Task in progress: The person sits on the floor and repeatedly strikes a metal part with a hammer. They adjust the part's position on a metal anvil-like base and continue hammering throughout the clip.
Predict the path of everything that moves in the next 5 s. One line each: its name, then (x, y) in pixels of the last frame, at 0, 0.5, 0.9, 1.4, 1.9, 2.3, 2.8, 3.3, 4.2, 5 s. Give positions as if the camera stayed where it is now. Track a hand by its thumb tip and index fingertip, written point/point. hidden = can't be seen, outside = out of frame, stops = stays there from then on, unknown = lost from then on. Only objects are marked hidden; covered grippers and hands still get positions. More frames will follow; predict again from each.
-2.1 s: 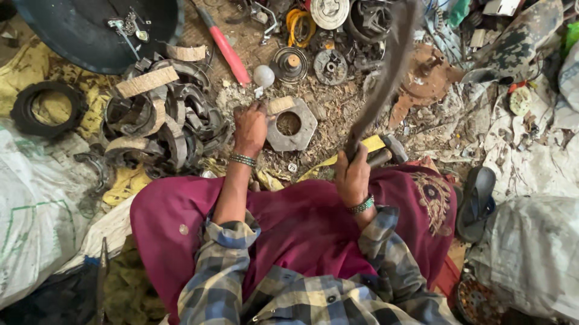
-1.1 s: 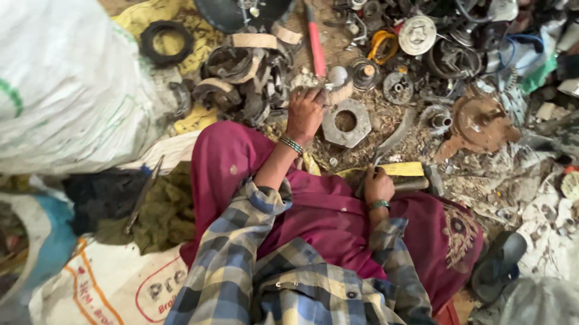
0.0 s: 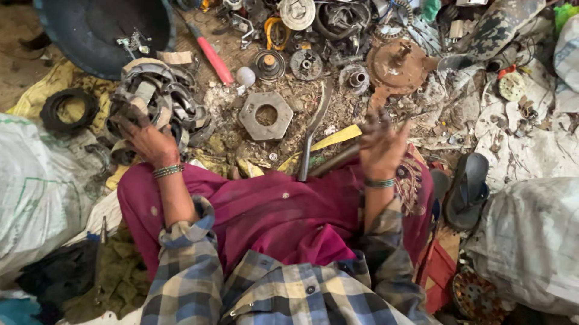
brake shoe with tan lining: (140, 107) (130, 107) (127, 104) (123, 100) stops
grey curved brake shoe: hidden hidden hidden hidden (344, 9) (344, 9) (345, 16) (353, 9) (273, 114) (278, 120)
left hand: (171, 125)/(131, 105) (168, 114)/(112, 111) (181, 85)/(129, 69) (314, 34)/(301, 5) (330, 4)/(320, 5) (327, 8)/(318, 7) (334, 35)/(330, 13) (342, 29)/(342, 10) (273, 135)/(270, 119) (310, 152)/(296, 142)
right hand: (407, 120)/(378, 110) (419, 115)/(401, 100) (412, 116)/(395, 109) (416, 112)/(405, 107) (415, 110)/(410, 107) (413, 110)/(408, 110) (408, 110)/(406, 110) (405, 109)/(403, 110) (361, 122)/(358, 122) (356, 139)/(353, 143)

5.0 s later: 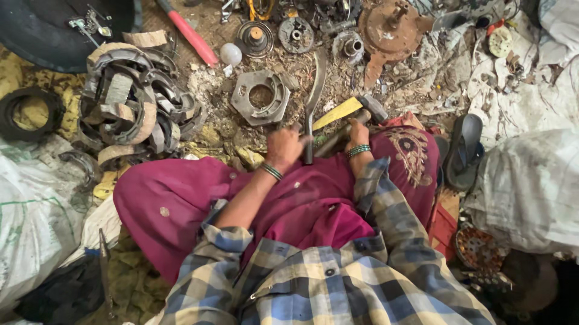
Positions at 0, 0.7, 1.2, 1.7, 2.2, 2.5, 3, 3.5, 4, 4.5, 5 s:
long curved metal blade: (310, 108) (296, 100) (289, 104) stops
grey curved brake shoe: (271, 108) (271, 108) (273, 93) (268, 87) (267, 83) (268, 86) (266, 84) (268, 85) (267, 87) (266, 83) (265, 90)
wooden-handled hammer: (346, 132) (352, 124) (353, 124) (346, 114) (306, 121) (360, 94) (317, 104) (304, 112) (368, 87) (334, 106) (305, 129)
left hand: (310, 137)/(295, 129) (282, 132)/(281, 134) (274, 117)/(263, 98) (264, 121)/(261, 121) (265, 120)/(263, 120) (263, 117)/(263, 120) (260, 119)/(262, 120) (260, 116)/(262, 120) (266, 120)/(265, 120) (265, 113)/(265, 115) (269, 117)/(266, 116)
right hand: (350, 116)/(347, 121) (345, 116)/(353, 121) (357, 111)/(353, 114) (332, 125)/(347, 108) (296, 135)/(311, 113) (333, 118)/(360, 94) (310, 118)/(324, 99) (303, 123)/(313, 110) (341, 110)/(367, 90) (325, 124)/(341, 103) (301, 137)/(315, 116)

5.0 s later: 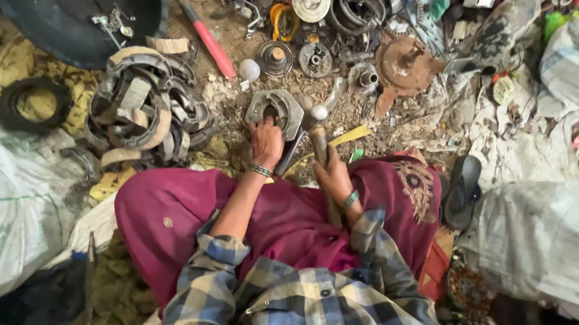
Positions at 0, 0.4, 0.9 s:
wooden-handled hammer: (321, 150) (399, 126) (344, 130)
right hand: (315, 156)/(330, 138) (363, 145)/(390, 128) (330, 145)/(342, 129)

